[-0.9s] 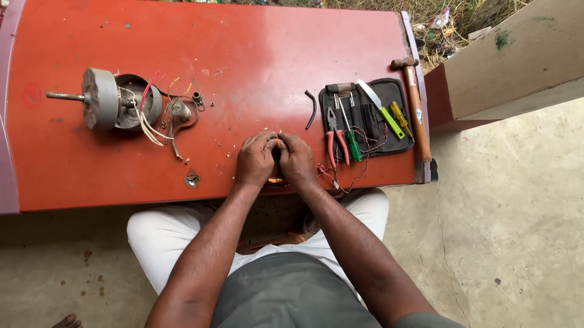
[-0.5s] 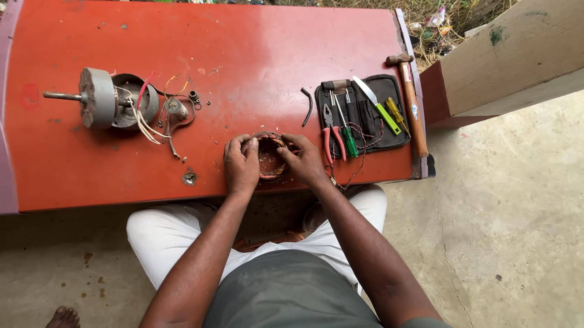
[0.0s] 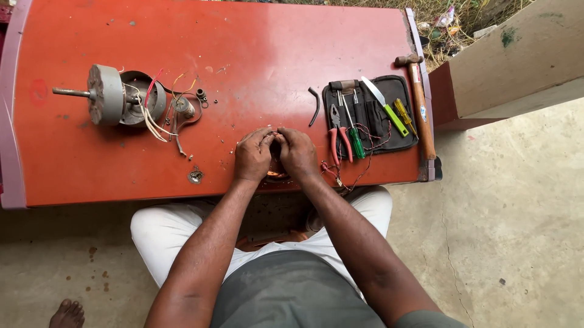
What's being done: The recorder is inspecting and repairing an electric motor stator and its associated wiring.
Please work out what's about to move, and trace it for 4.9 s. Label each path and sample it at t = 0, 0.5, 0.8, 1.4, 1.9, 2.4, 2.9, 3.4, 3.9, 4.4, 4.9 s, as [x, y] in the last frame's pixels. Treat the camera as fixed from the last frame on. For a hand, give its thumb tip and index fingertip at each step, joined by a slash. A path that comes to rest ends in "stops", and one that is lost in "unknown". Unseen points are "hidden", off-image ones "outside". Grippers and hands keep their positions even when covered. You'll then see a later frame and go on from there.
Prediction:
left hand: [269, 135]/[270, 128] [263, 132]/[258, 117] [273, 133]/[271, 127] [276, 144]/[273, 130] [269, 140]/[266, 134] [275, 143]/[273, 132] [261, 135]/[264, 130] [266, 155]/[258, 147] [263, 145]/[259, 139] [261, 139]/[262, 139] [262, 145]/[261, 137]
right hand: [280, 136]/[281, 128] [283, 141]/[288, 125] [287, 134]/[287, 127] [285, 146]/[288, 132] [283, 141]/[283, 132] [282, 148]/[286, 134] [294, 141]/[292, 133] [282, 141]/[283, 130] [274, 137]/[273, 131] [277, 130]/[276, 128] [281, 139]/[279, 129]

